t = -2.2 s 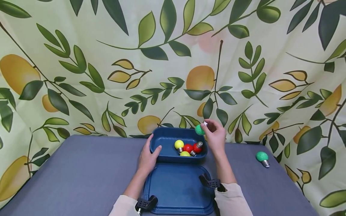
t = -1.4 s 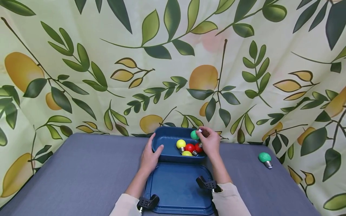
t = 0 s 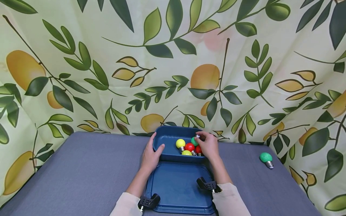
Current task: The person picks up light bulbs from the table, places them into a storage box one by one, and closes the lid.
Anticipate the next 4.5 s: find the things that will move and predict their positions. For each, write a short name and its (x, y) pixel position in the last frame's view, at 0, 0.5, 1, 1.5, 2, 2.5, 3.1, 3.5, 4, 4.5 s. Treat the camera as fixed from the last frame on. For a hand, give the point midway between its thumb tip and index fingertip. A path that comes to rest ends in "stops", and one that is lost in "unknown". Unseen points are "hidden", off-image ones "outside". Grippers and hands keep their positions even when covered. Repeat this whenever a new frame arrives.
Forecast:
right hand: (197, 136) (196, 138) (196, 138) (197, 137) (204, 135) (229, 139) (255, 151) (262, 157) (264, 159) (267, 161)

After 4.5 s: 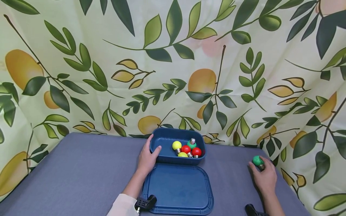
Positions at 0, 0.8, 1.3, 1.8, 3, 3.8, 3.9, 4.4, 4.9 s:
green light bulb: (258, 161) (249, 163) (247, 163) (243, 162) (243, 161) (240, 165) (241, 165) (240, 165) (238, 163)
right hand: (260, 162) (250, 163) (248, 163) (247, 160) (248, 158) (245, 163) (245, 163) (242, 161) (241, 156)

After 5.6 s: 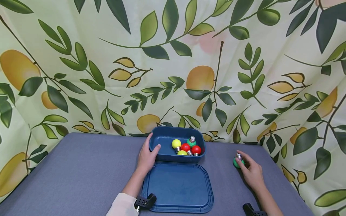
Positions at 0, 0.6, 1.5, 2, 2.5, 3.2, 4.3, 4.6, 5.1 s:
green light bulb: (238, 161) (241, 154) (227, 140) (207, 122) (198, 122) (191, 131) (184, 138) (183, 138) (182, 139)
right hand: (240, 156) (245, 149) (230, 132) (211, 114) (201, 116) (192, 126) (186, 135) (185, 136) (184, 138)

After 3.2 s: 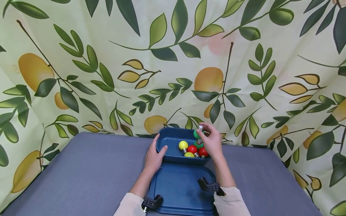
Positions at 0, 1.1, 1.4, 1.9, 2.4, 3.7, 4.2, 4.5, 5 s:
green light bulb: (198, 133) (191, 139) stops
right hand: (200, 127) (193, 136) (192, 137) (191, 140) (191, 140) (207, 139) (215, 158) (217, 168) (215, 183)

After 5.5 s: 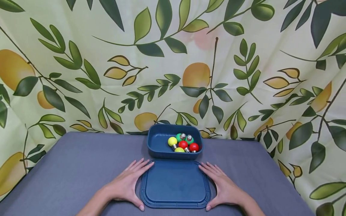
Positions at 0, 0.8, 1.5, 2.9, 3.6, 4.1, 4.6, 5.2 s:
blue plastic box lid: (175, 183) (178, 176) (180, 171) (183, 131) (180, 119) (178, 122) (177, 134) (176, 140)
left hand: (152, 185) (151, 172) (145, 163) (140, 121) (144, 122) (154, 123) (158, 133) (156, 140)
right hand: (202, 186) (209, 171) (216, 163) (223, 124) (217, 123) (208, 124) (200, 133) (197, 140)

